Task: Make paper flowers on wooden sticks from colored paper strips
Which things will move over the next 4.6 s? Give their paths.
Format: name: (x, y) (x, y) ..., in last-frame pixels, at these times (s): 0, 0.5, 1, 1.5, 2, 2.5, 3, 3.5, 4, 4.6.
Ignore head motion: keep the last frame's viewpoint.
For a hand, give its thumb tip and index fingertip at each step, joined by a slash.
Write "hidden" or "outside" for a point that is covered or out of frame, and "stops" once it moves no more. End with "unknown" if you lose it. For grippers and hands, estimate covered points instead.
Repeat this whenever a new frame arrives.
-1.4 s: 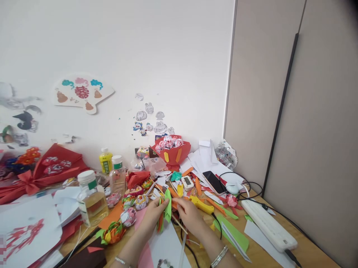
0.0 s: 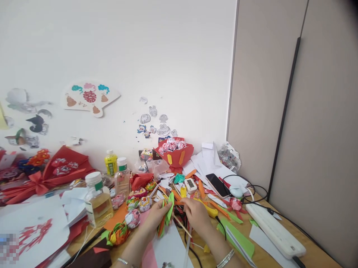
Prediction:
bundle of green and orange folded paper strips: (167, 213) (174, 212) (175, 209) (175, 212) (168, 209) stops
left hand: (175, 201)/(172, 208) (180, 209)/(175, 216) (180, 212)/(180, 208) (181, 209)/(178, 215) (173, 206)/(173, 205) (179, 206)/(176, 208) (180, 202)/(174, 207) (178, 198)/(177, 200) stops
right hand: (187, 205)/(178, 201) (183, 206)/(180, 211) (186, 199)/(187, 204) (183, 206)/(183, 208) (184, 204)/(179, 195) (182, 208)/(181, 213) (180, 209)/(173, 209) (179, 205)/(177, 203) stops

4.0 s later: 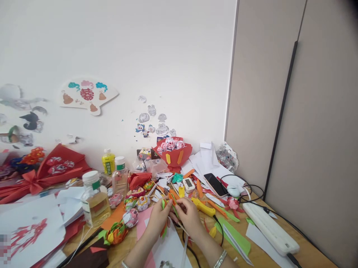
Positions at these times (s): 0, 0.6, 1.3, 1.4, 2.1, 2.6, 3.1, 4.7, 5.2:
bundle of green and orange folded paper strips: (166, 209) (166, 210) (166, 211) (166, 211) (161, 208) (163, 208) (157, 205) (160, 203) (160, 203)
left hand: (176, 198)/(176, 198) (176, 199)/(174, 197) (175, 200)/(173, 207) (176, 199)/(173, 207) (171, 195)/(169, 207) (173, 199)/(171, 205) (166, 196)/(166, 197) (168, 194)/(165, 206) (168, 194)/(163, 207)
right hand: (177, 206)/(174, 206) (179, 206)/(174, 204) (179, 210)/(175, 213) (178, 211)/(174, 213) (176, 208)/(171, 206) (180, 203)/(175, 205) (180, 204)/(175, 205) unknown

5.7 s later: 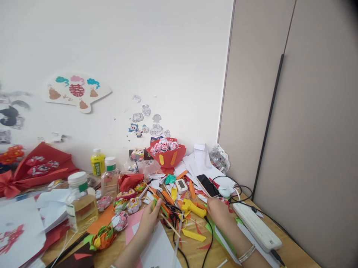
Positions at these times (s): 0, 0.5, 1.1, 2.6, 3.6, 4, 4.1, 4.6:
bundle of green and orange folded paper strips: (155, 205) (159, 208) (162, 210) (161, 210) (162, 210) (164, 210) (164, 211) (169, 212)
orange folded paper strip: (210, 203) (177, 194) (170, 215) hidden hidden hidden hidden hidden
green folded paper strip: (220, 216) (220, 216) (220, 216) (209, 208) (174, 205) (172, 206) (171, 208) hidden
left hand: (164, 198)/(159, 210) (169, 201)/(163, 216) (172, 204)/(167, 213) (171, 203)/(166, 214) (171, 203)/(167, 215) (171, 203)/(167, 214) (172, 204)/(167, 214) (176, 208)/(173, 216)
right hand: (211, 205)/(209, 207) (185, 198)/(179, 197) (175, 213)/(168, 206) (212, 206)/(207, 209) (179, 212)/(178, 202) (178, 216)/(176, 215) (179, 217)/(175, 216) (180, 221)/(174, 208)

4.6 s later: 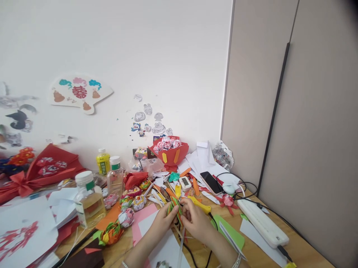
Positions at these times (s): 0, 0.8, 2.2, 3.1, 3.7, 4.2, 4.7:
bundle of green and orange folded paper strips: (174, 208) (177, 211) (174, 215) (180, 228) (176, 226) (176, 230) (176, 234)
left hand: (180, 205)/(178, 213) (183, 207)/(179, 218) (179, 204)/(173, 216) (189, 220)/(180, 229) (173, 200)/(176, 216) (172, 202)/(174, 216) (170, 203)/(179, 211)
right hand: (185, 217)/(179, 205) (182, 209)/(180, 206) (177, 226)/(175, 199) (181, 212)/(178, 214) (183, 207)/(185, 214) (177, 224)/(183, 229) (176, 224)/(181, 228)

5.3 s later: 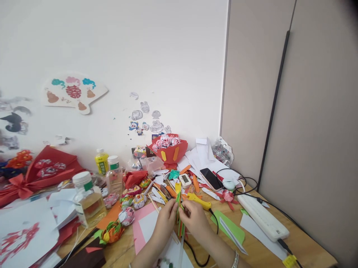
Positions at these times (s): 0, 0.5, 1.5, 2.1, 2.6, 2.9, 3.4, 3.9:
bundle of green and orange folded paper strips: (179, 214) (182, 214) (183, 211) (184, 209) (184, 207) (184, 207) (182, 215) (171, 206)
left hand: (180, 201)/(181, 207) (182, 204)/(185, 210) (187, 209)/(192, 208) (181, 212)/(187, 208) (179, 214)/(186, 208) (179, 211)/(186, 212) (182, 237)/(188, 230) (172, 205)/(176, 208)
right hand: (181, 209)/(187, 215) (185, 202)/(189, 209) (184, 197)/(186, 203) (184, 196)/(186, 200) (186, 196)/(188, 201) (184, 198)/(185, 202) (178, 217)/(179, 217) (188, 193)/(186, 190)

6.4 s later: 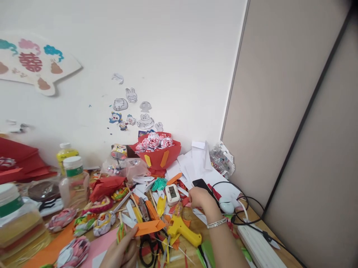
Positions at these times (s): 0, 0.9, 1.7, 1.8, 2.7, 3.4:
bundle of green and orange folded paper strips: (121, 233) hidden hidden hidden (123, 240) (122, 242)
orange folded paper strip: (149, 227) hidden hidden hidden (147, 244) hidden
pink folded paper strip: hidden (181, 205) (161, 249) (160, 250) (150, 237) (152, 242)
right hand: (193, 209)/(190, 205) (173, 199)/(177, 203) (143, 239)/(146, 238) (143, 241)/(145, 237) (157, 236)/(155, 236) (150, 242)/(156, 240)

